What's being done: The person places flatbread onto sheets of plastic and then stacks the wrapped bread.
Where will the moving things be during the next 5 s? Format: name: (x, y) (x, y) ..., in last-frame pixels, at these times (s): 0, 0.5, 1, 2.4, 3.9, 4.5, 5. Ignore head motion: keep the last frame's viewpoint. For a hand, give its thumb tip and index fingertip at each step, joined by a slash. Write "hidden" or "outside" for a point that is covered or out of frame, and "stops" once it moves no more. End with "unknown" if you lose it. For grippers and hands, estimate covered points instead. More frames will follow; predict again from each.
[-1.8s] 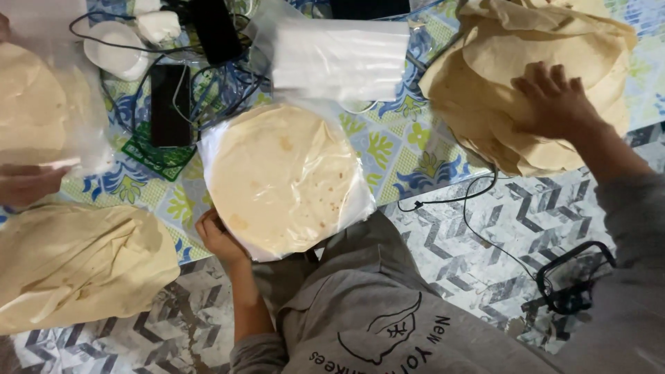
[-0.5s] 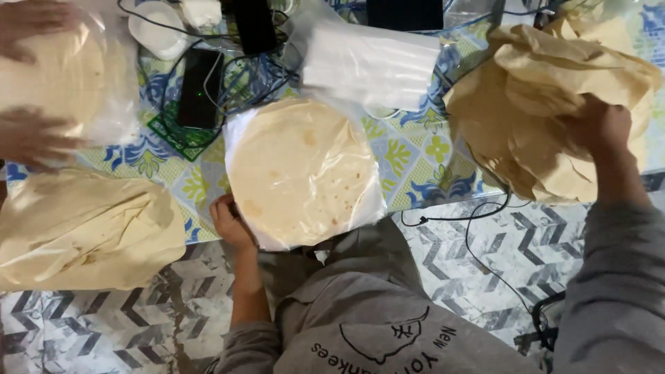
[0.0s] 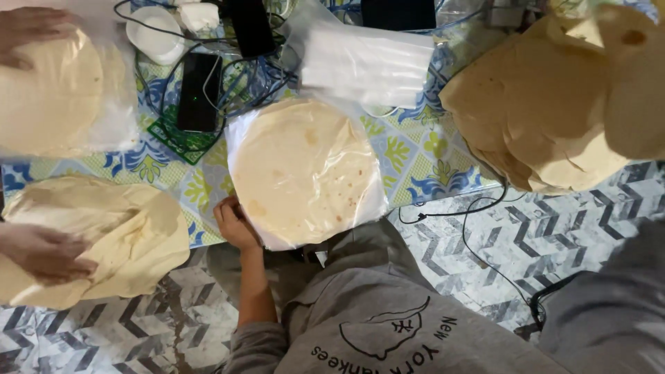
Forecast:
small stack of flatbreads: (521, 88) (477, 101) (429, 115) (440, 102) stops
flatbread with brown spots: hidden hidden (423, 113) (437, 80) (318, 153) stops
clear plastic sheet: hidden hidden hidden hidden hidden (335, 76) (324, 140)
left hand: (238, 204)/(236, 199) (238, 201)/(238, 196) (249, 193)/(244, 189) (227, 218)/(224, 213) (283, 196)/(255, 180) (291, 186)/(291, 177) (272, 188)/(266, 180)

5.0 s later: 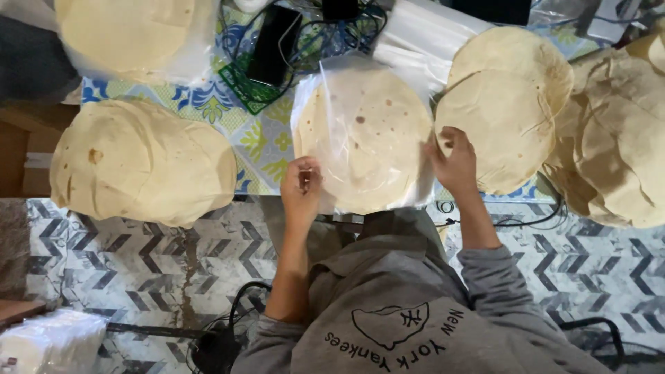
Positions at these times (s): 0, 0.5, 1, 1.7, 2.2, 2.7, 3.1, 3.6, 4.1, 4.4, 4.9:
clear plastic sheet: (374, 133) (369, 136) (361, 142) (377, 146) (371, 152) (363, 146) stops
pale lightly speckled flatbread: (495, 130) (495, 130) (495, 130) (495, 130) (495, 130) (495, 130) (495, 135) (505, 139) (509, 140) (502, 134) (553, 149)
left hand: (315, 170)/(311, 161) (295, 174)/(305, 156) (305, 199)/(304, 182) (318, 172)/(322, 151) (297, 162)/(297, 154) (279, 181)/(279, 173) (279, 181)/(281, 173) (299, 184)/(299, 179) (469, 194)/(474, 173) (455, 191)/(459, 161) (445, 183)/(441, 162)
right hand: (429, 142)/(441, 131) (476, 141)/(476, 142) (433, 193)/(433, 195) (407, 169)/(413, 157) (419, 114)/(426, 104) (435, 132)/(448, 116) (464, 130)/(459, 127) (496, 133)/(491, 136) (455, 148)/(455, 154) (461, 139)/(458, 145) (537, 118)/(531, 125)

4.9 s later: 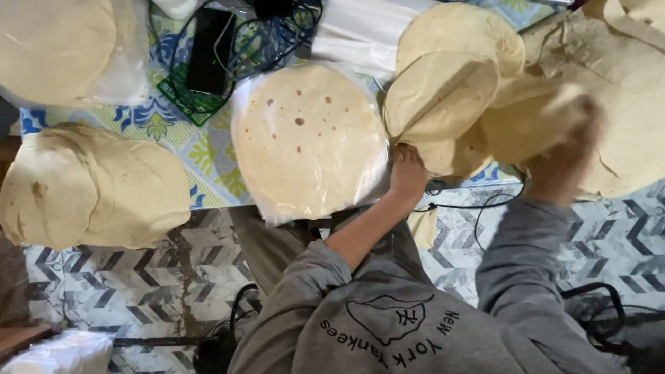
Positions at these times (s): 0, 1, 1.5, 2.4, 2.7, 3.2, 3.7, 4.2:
pale lightly speckled flatbread: (525, 119) (377, 274) (326, 134) (323, 124) stops
left hand: (418, 168)/(411, 147) (306, 296)/(343, 262) (255, 146)/(239, 134) (298, 221)/(297, 218) (418, 194)/(425, 178) (451, 161)/(460, 140) (454, 157)/(466, 142) (458, 163)/(474, 148)
right hand: (508, 88)/(503, 96) (429, 197)/(426, 199) (386, 108)/(399, 89) (481, 155)/(494, 147) (485, 158)/(500, 148) (476, 161)/(494, 150) (486, 162)/(504, 150) (488, 163)/(505, 150)

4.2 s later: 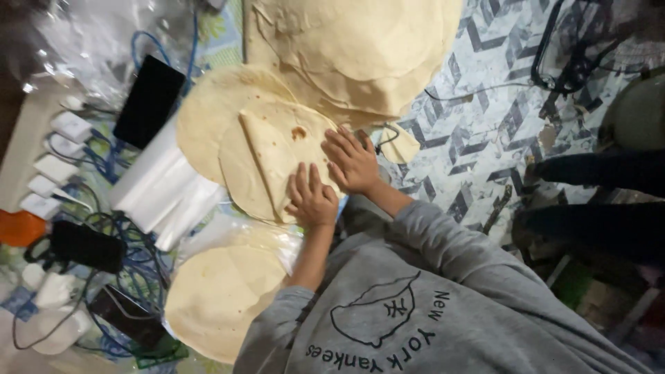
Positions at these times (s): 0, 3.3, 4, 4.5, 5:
creased thin flatbread: (399, 144) (371, 67) (357, 138) (334, 252) (332, 287)
right hand: (329, 164)/(323, 143) (390, 59)/(387, 60) unknown

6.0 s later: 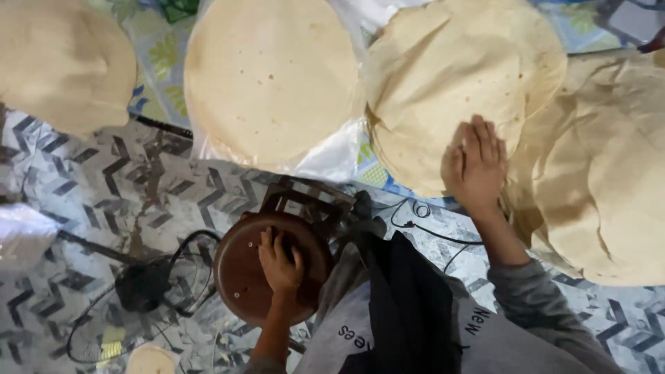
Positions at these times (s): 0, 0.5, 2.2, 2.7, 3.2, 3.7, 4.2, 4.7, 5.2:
right hand: (453, 149)/(467, 121) (451, 163)/(470, 129) (441, 174)/(458, 143) (440, 180)/(458, 147) (446, 171)/(465, 139) (444, 146)/(461, 112) (459, 140)/(474, 104) (448, 125)/(465, 91) (467, 120)/(481, 87)

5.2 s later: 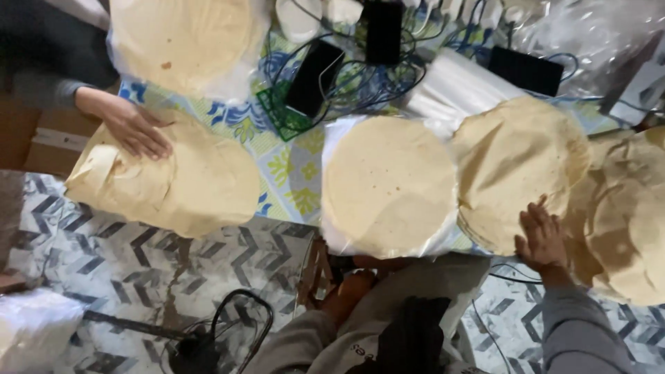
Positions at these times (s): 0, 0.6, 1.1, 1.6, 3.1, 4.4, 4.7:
clear plastic sheet: hidden hidden hidden hidden (461, 113) (445, 106) (464, 80)
left hand: (375, 281)/(372, 274) (300, 204)/(291, 191) (310, 197)/(293, 179) (307, 193)/(288, 178) (308, 195)/(296, 177) (308, 197)/(292, 183) (308, 199)/(290, 184)
right hand: (515, 237)/(521, 213) (518, 233)/(523, 217) (509, 233)/(517, 225) (521, 236)/(532, 228) (523, 244)/(540, 239) (433, 117)/(433, 110) (510, 76)/(506, 78)

